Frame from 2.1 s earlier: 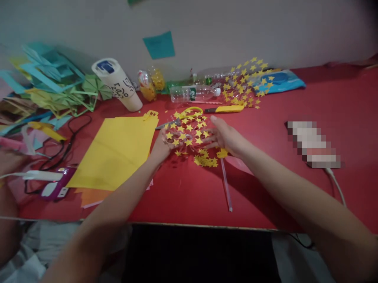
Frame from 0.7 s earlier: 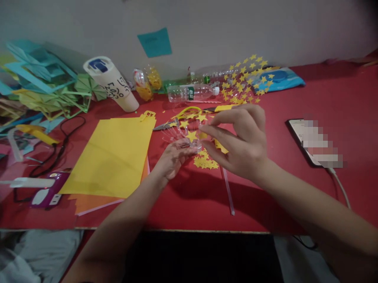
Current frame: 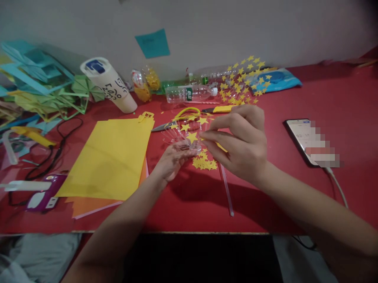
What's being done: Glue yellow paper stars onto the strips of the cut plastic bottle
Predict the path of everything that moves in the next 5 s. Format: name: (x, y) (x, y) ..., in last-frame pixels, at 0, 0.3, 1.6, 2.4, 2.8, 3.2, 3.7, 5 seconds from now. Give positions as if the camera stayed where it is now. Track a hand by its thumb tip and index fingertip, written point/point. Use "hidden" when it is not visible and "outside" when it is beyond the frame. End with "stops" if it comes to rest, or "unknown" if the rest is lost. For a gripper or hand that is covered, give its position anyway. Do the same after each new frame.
left hand: (199, 152)/(194, 147) (195, 150)/(187, 146) (175, 142)/(174, 134) (168, 142)/(166, 127) (166, 142)/(166, 131) (155, 143)/(155, 134) (191, 184)/(186, 189) (200, 169)/(198, 175)
right hand: (204, 136)/(201, 139) (204, 141)/(199, 134) (200, 125)/(201, 120) (200, 127)/(200, 122) (200, 127)/(200, 122) (214, 139)/(213, 139) (200, 164)/(202, 167) (201, 166)/(203, 172)

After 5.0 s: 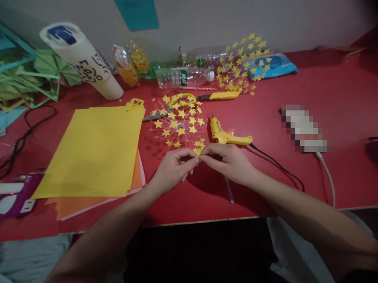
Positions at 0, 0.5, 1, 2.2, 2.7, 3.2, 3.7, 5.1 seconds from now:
yellow hot glue gun: (222, 136) (219, 136) (230, 151) (225, 157) (225, 157) (225, 156) hidden (216, 126)
small yellow paper star: (199, 156) (166, 137) (172, 139) (179, 142) (178, 142) (179, 141) (186, 147) (194, 143)
left hand: (200, 159)/(197, 165) (165, 141)/(165, 146) (170, 142)/(170, 147) (176, 146)/(177, 151) (177, 146)/(177, 151) (176, 146)/(178, 151) (184, 151)/(185, 156) (180, 148)/(181, 144)
right hand: (201, 156)/(202, 163) (233, 143)/(227, 139) (213, 156)/(219, 156) (207, 164)/(222, 167) stops

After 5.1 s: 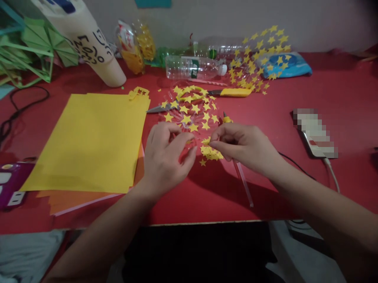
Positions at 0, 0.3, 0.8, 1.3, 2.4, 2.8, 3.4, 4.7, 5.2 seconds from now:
small yellow paper star: (207, 141) (200, 142) (200, 141) (199, 139) (198, 137) (198, 137) (197, 135) hidden hidden
left hand: (192, 146)/(194, 141) (191, 140)/(197, 136) (192, 137)/(196, 134) (192, 137)/(196, 134) (192, 137)/(196, 135) (191, 137)/(196, 136) (194, 138)/(197, 133) (177, 135)/(183, 131) (170, 133)/(169, 116)
right hand: (211, 144)/(214, 147) (204, 142)/(206, 145) (204, 141)/(205, 144) (204, 139)/(205, 142) (203, 136)/(201, 138) (204, 138)/(200, 140) (203, 137)/(201, 136) (207, 143)/(204, 141) (227, 119)/(230, 105)

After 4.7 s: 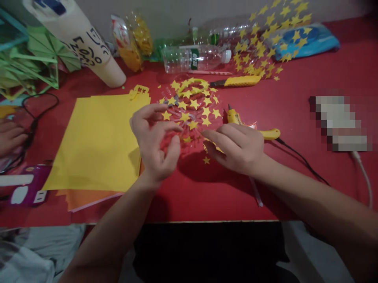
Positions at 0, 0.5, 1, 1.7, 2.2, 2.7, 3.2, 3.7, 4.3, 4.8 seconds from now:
cut plastic bottle with yellow stars: (189, 114) (188, 113) (192, 114) (200, 117) (203, 116) (203, 117) (203, 117) (202, 116) (193, 114) (188, 113)
left hand: (175, 134)/(180, 130) (171, 131)/(168, 113) unknown
right hand: (208, 140)/(205, 138) (231, 112)/(233, 97) (224, 120)/(228, 93) (240, 122)/(241, 99) (236, 124)/(225, 118) (238, 120)/(228, 118) (241, 119)/(229, 121) (238, 124)/(237, 109) (241, 109)/(244, 84) (219, 95)/(212, 91)

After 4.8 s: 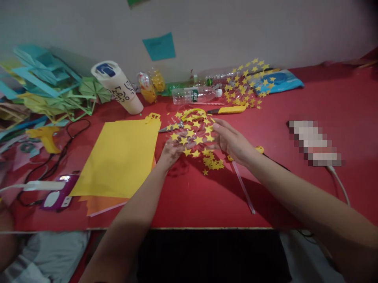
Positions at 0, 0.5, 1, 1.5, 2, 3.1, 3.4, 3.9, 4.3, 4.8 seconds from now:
left hand: (191, 145)/(186, 136) (188, 151)/(187, 139) (177, 148)/(175, 130) (177, 146)/(174, 130) (175, 133)/(175, 129) (179, 139)/(180, 136) (211, 178)/(211, 180) (207, 168)/(207, 171) (212, 168)/(211, 169) (204, 169)/(204, 166)
right hand: (211, 124)/(208, 119) (203, 110)/(198, 117) (201, 108)/(199, 112) (221, 123)/(219, 123) (212, 143)/(208, 135) (222, 162)/(226, 166) (218, 164)/(219, 165) (217, 160)/(218, 163) (215, 159)/(219, 165) (221, 166)/(222, 167)

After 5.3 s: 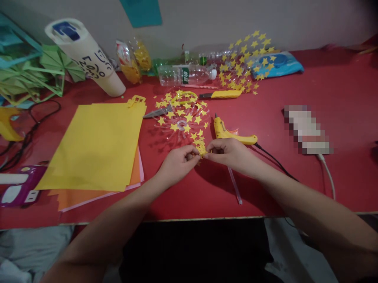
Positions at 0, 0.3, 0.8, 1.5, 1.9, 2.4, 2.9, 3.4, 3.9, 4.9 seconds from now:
yellow hot glue gun: (224, 134) (224, 134) (224, 134) (224, 134) (224, 134) (224, 134) (224, 134) (226, 134) (221, 145) (218, 145)
small yellow paper star: (203, 154) (202, 157) (202, 155) (201, 156) (203, 153) (202, 153) (185, 140) (171, 130) (174, 132) (173, 132)
left hand: (200, 158)/(198, 160) (199, 156)/(199, 161) (201, 153)/(198, 162) (204, 156)/(201, 155) (203, 154)/(199, 155) (201, 154)/(197, 157) (183, 143)/(181, 148) (170, 134)/(169, 137) (172, 136)/(172, 140) (172, 137)/(172, 143)
right hand: (204, 155)/(209, 158) (204, 158)/(208, 161) (206, 155)/(211, 160) (207, 161)/(204, 161) (204, 154)/(205, 152) (212, 142)/(212, 147) (235, 139)/(232, 135) (214, 150)/(209, 145) (209, 155)/(210, 161) (208, 155)/(207, 159)

